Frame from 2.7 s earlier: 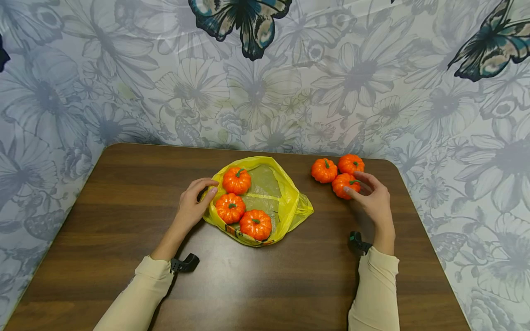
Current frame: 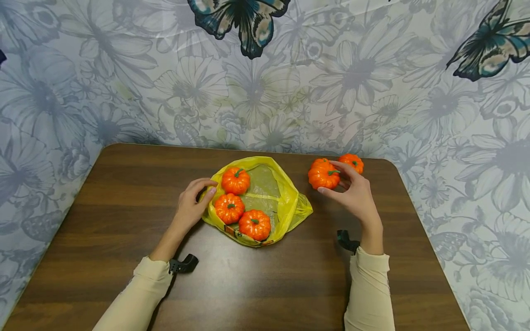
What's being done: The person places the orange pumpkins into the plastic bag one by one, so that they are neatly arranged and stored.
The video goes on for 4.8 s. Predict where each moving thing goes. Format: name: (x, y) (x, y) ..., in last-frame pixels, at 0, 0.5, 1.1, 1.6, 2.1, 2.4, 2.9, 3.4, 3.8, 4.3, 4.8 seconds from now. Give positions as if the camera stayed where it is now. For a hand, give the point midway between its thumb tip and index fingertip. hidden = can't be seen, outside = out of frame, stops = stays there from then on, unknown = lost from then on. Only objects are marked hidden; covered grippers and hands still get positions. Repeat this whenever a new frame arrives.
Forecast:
small orange pumpkin: (324, 177) (311, 177) (287, 173) (270, 173) (266, 180) (265, 180) (263, 174) stops
right hand: (326, 177) (313, 176) (288, 174) (270, 172) (265, 179) (263, 178) (266, 174) (268, 171) (280, 165) (302, 159) (323, 161)

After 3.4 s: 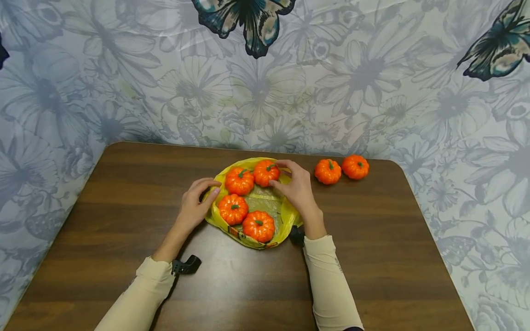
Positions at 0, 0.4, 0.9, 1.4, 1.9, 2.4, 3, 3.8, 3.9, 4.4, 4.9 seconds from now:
small orange pumpkin: (327, 171) (327, 171) (327, 171) (327, 171) (327, 171) (327, 171) (327, 173) (311, 169) (307, 170) (294, 177) (281, 189)
right hand: (273, 173) (284, 166) (307, 161) (328, 162) (326, 166) (323, 169) (323, 169) (308, 167) (305, 169) (292, 176) (277, 189)

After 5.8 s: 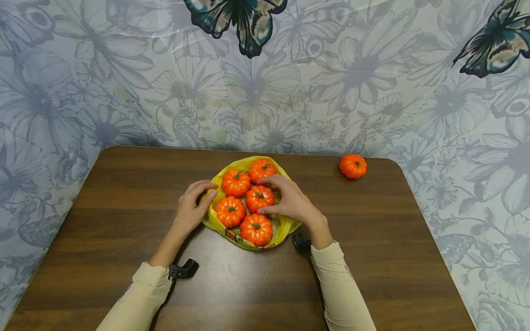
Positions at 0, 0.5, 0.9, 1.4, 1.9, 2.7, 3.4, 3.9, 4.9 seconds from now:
right hand: (258, 198) (268, 197) (274, 188) (299, 174) (325, 169) (361, 166) (367, 168) (358, 164) (355, 166)

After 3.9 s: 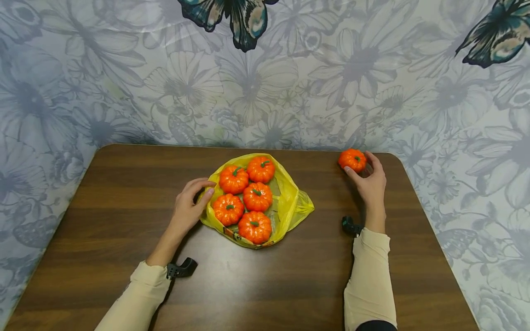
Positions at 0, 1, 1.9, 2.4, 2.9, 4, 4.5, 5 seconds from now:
small orange pumpkin: (353, 161) (351, 163) (352, 179) (352, 183) (340, 178) (300, 186) (289, 191) (284, 194)
right hand: (358, 160) (354, 161) (354, 177) (354, 181) (343, 176) (303, 184) (291, 190) (286, 194)

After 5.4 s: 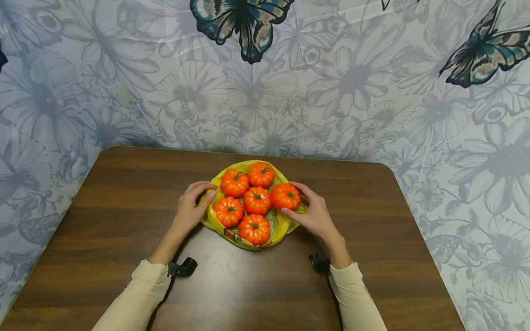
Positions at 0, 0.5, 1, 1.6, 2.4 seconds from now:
right hand: (285, 198) (285, 201) (286, 201) (285, 200) (310, 192)

